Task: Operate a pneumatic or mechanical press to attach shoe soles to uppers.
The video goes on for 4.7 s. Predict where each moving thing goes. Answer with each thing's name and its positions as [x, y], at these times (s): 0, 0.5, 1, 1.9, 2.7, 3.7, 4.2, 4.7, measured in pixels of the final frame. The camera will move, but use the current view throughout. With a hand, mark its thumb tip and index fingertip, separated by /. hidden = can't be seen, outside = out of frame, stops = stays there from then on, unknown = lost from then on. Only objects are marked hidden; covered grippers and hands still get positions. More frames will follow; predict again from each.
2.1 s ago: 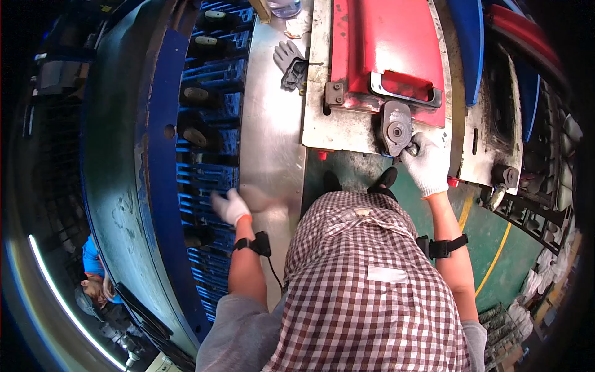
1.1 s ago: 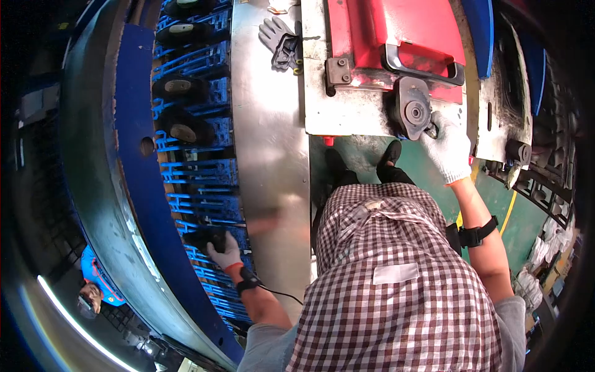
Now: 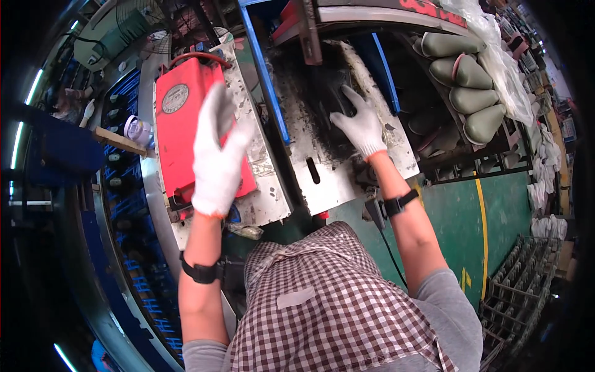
red press lid with black handle: [372, 11] [362, 8] [375, 13] [388, 32] [396, 44] [340, 89] stops
press cam latch with taped lever: [366, 179] [366, 179] [366, 179] [366, 179] [366, 179] [381, 176] [377, 172] [376, 172]
black shoe on green last: [330, 102] [331, 82] [342, 99] [338, 97] [341, 99] hidden hidden hidden
left hand: [248, 122]/[220, 86] outside outside outside [396, 20]/outside [349, 156]/[367, 145] [305, 175]/[314, 155] [226, 192]/[213, 192]
right hand: [334, 116]/[346, 88] [333, 117]/[340, 88] [348, 106]/[351, 82] [333, 113]/[345, 87] [332, 110]/[348, 86] [410, 190]/[401, 188] [388, 159]/[391, 157] [386, 149]/[389, 154]

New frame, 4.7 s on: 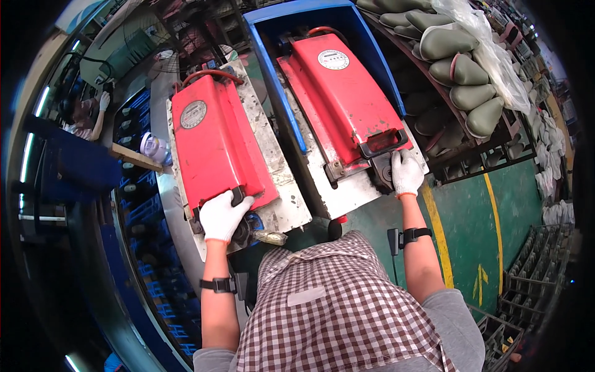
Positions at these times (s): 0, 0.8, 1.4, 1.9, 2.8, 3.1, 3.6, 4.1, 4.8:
right hand: [396, 151]/[399, 156] [397, 150]/[402, 154] [399, 150]/[403, 153] [399, 150]/[403, 154] [399, 150]/[403, 154] [399, 150]/[404, 154] [399, 150]/[403, 153] [400, 150]/[404, 152] [261, 234]/[265, 228]

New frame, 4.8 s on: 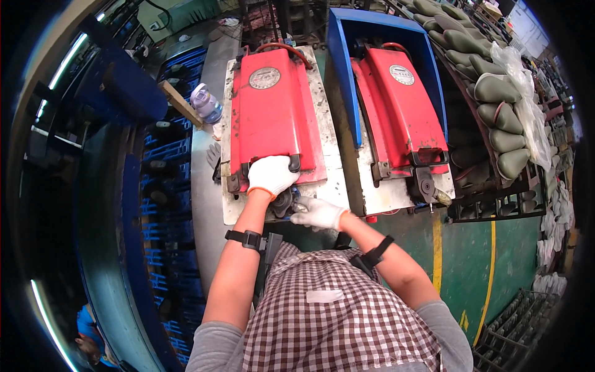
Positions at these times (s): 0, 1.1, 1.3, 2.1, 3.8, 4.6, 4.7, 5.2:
red press lid with black handle: [271, 115] [279, 101] [282, 78] [263, 89] [263, 89] [263, 89] [263, 89] [287, 87]
black shoe on green last: hidden hidden [265, 143] [208, 212] hidden hidden hidden hidden
black shoe on green last: hidden hidden hidden hidden [188, 294] [266, 133] [265, 132] [271, 129]
left hand: [299, 172]/[287, 170] [265, 118]/[263, 82] [246, 99]/[236, 60] [198, 220]/[217, 207] [187, 299]/[187, 296] [183, 135]/[144, 109] [184, 124]/[145, 95] [281, 63]/[275, 50]
right hand: [296, 210]/[298, 207] [279, 172]/[286, 167] [267, 148]/[281, 120] [235, 220]/[230, 195] [285, 193]/[287, 190] [262, 139]/[269, 116] [261, 141]/[268, 118] [266, 137]/[276, 116]

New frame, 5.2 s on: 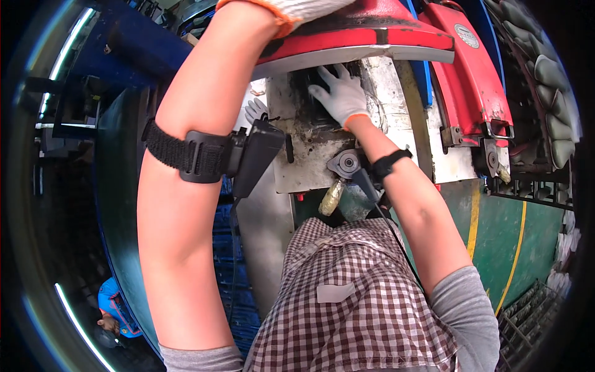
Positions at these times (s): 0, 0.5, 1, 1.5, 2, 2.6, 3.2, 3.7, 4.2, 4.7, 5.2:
red press lid with black handle: [358, 28] [330, 52] [324, 67] stops
red press lid with black handle: [472, 79] [472, 79] [472, 79] [472, 79] [472, 79] [472, 79] [472, 79] [472, 79] [477, 58] [508, 32] [482, 17]
press cam latch with taped lever: [343, 171] [343, 171] [344, 176] [385, 170] stops
left hand: outside [376, 105]/[354, 105] [365, 136]/[348, 130] [365, 137]/[346, 132] [373, 109]/[370, 103] [482, 142]/[491, 130] [483, 136]/[488, 125] [485, 137]/[488, 127] [513, 117]/[524, 102] [532, 57]/[533, 41] [428, 55]/[412, 34]
right hand: [315, 91]/[325, 67] [364, 205]/[359, 202] [327, 192]/[310, 196] [425, 163]/[419, 159] [499, 162]/[501, 160] [488, 151]/[485, 154] [488, 148]/[485, 154] [476, 173]/[472, 178] [480, 160]/[484, 166] [447, 92]/[457, 69] [488, 153]/[463, 126]

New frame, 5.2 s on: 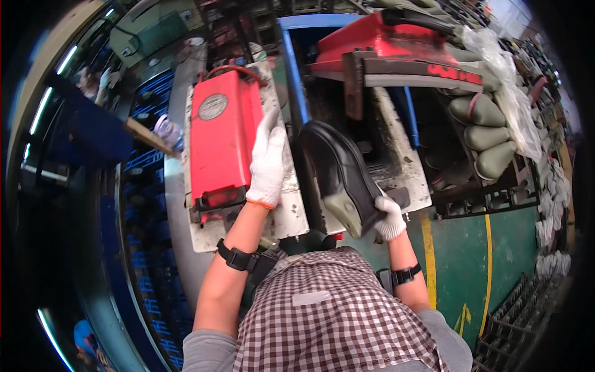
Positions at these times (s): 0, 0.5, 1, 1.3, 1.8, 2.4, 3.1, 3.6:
press cam latch with taped lever: [232, 221] [232, 221] [232, 221] [232, 221] [232, 221] [232, 221] [237, 222] [250, 218]
black shoe on green last: [340, 177] [302, 218] [282, 232] [279, 233] [274, 237] [235, 253] [164, 262] [163, 262]
left hand: [280, 129]/[277, 110] [229, 186]/[247, 179] [213, 214]/[218, 209] [204, 221]/[209, 215] [197, 229]/[203, 221] [160, 255]/[176, 239] [159, 259]/[146, 264] [152, 311]/[159, 309]
right hand: [378, 201]/[357, 178] [346, 231]/[318, 214] [311, 245]/[290, 228] [310, 242]/[289, 227] [305, 240]/[284, 235] [237, 251]/[230, 247] [260, 240]/[246, 231] [267, 237]/[250, 229]

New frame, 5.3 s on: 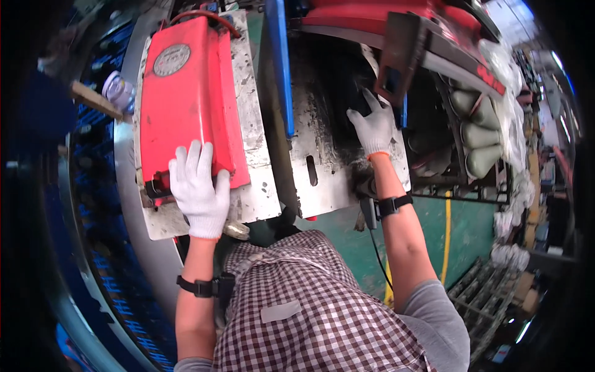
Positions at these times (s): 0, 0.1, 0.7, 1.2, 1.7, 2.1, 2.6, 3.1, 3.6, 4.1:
black shoe on green last: [351, 93] [347, 91] [355, 93] [359, 94] [350, 92] [353, 92] [362, 97] stops
left hand: [220, 172]/[208, 144] [217, 169]/[207, 143] [220, 171]/[215, 150] [224, 170]/[222, 149] [222, 172]/[217, 152] [223, 171]/[218, 151] [228, 167]/[222, 154] stops
right hand: [351, 115]/[366, 93] [348, 113]/[364, 90] [356, 116]/[371, 89] [364, 112]/[374, 89] [350, 117]/[364, 89] [354, 116]/[368, 89] [367, 107]/[373, 85] [367, 107]/[371, 85] [359, 93]/[364, 68] [357, 94]/[360, 66]

